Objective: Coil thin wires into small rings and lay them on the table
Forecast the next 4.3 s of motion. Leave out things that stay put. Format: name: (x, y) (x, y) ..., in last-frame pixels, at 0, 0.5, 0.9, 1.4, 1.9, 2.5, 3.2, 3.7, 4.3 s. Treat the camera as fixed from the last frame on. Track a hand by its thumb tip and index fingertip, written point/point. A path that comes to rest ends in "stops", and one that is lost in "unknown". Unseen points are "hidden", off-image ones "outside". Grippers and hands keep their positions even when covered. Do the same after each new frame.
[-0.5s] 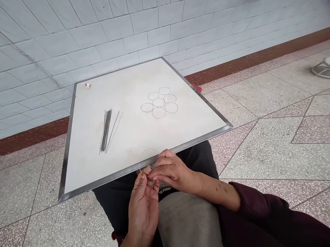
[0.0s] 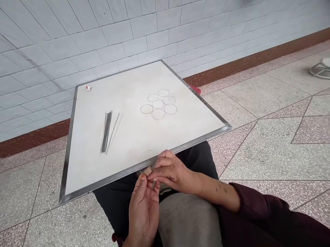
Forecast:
thin wire ring: (149, 164) (149, 165) (149, 166) (162, 179) (164, 186) (163, 185) (160, 187) stops
left hand: (145, 176)/(145, 173) (145, 176)/(144, 175) (146, 176)/(145, 175) (152, 178)/(157, 180) (157, 182)/(159, 196) (156, 181)/(159, 190) (151, 178)/(158, 182) (153, 178)/(159, 180) (153, 178)/(157, 182)
right hand: (154, 180)/(148, 178) (154, 179)/(149, 179) (154, 182)/(151, 180) (158, 175)/(155, 171) (157, 184)/(156, 182) (159, 178)/(159, 178) (159, 172)/(160, 175) (161, 172)/(161, 177) (164, 169)/(162, 174)

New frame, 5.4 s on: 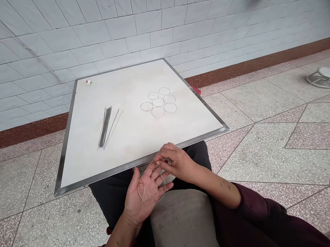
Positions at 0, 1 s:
right hand: (159, 162)/(155, 162) (157, 170)/(156, 169)

